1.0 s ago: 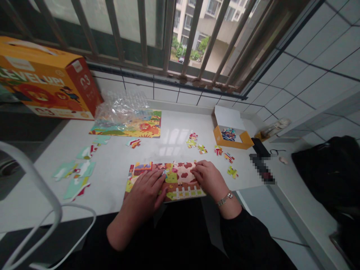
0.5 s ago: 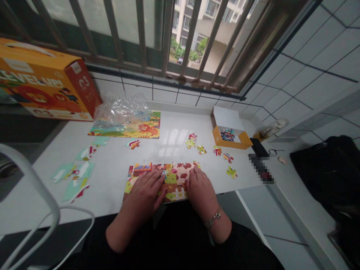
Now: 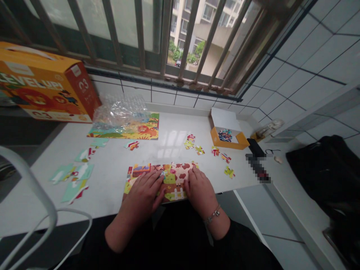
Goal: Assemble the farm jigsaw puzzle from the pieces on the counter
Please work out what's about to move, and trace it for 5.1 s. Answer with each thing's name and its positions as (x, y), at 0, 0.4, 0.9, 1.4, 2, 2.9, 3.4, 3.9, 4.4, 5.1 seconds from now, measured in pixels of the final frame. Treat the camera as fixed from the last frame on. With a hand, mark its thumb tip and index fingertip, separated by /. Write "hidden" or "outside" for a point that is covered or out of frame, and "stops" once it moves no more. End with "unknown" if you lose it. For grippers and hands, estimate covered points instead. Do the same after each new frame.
partly assembled farm puzzle: (166, 183) (166, 183) (166, 183) (166, 183) (165, 181) (150, 182) stops
green puzzle piece with dark spots: (200, 151) (200, 151) (200, 151) (200, 151) (190, 156) (183, 153) (177, 154) (169, 159) (172, 158) (178, 156)
left hand: (163, 189)/(165, 177) (163, 189)/(164, 177) (163, 189)/(165, 177) (162, 189)/(165, 177) (159, 189)/(162, 178) (152, 195)/(160, 184) stops
right hand: (187, 179)/(188, 172) (196, 178)/(192, 173) (204, 160)/(206, 154) (200, 156)/(203, 148) (194, 162)/(193, 152) (186, 158)/(184, 153) (182, 160)/(179, 160) (176, 164)/(172, 164) (177, 163)/(175, 152) (183, 160)/(181, 154)

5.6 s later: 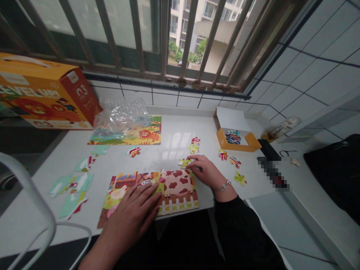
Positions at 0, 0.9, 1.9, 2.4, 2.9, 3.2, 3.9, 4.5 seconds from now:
yellow-green puzzle piece: (240, 178) (240, 178) (240, 178) (238, 176) (237, 176) (196, 163) (181, 161) hidden
right hand: (192, 167)/(186, 169) (185, 168)/(182, 168) (188, 180)/(182, 170) (239, 180)/(236, 173) (238, 175)/(235, 175) (200, 162)/(201, 161) (176, 163)/(173, 161) (180, 159)/(177, 158)

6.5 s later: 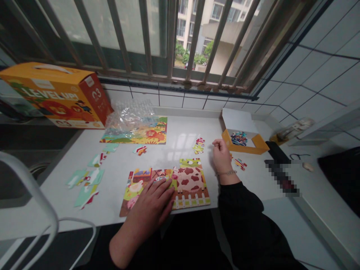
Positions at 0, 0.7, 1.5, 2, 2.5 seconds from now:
light green patterned puzzle piece: (199, 149) (198, 150) (198, 149) (198, 149) (182, 157)
right hand: (213, 147)/(212, 145) (200, 154)/(202, 153) (199, 153)/(202, 153) (199, 153)/(201, 150) (183, 162)/(183, 158)

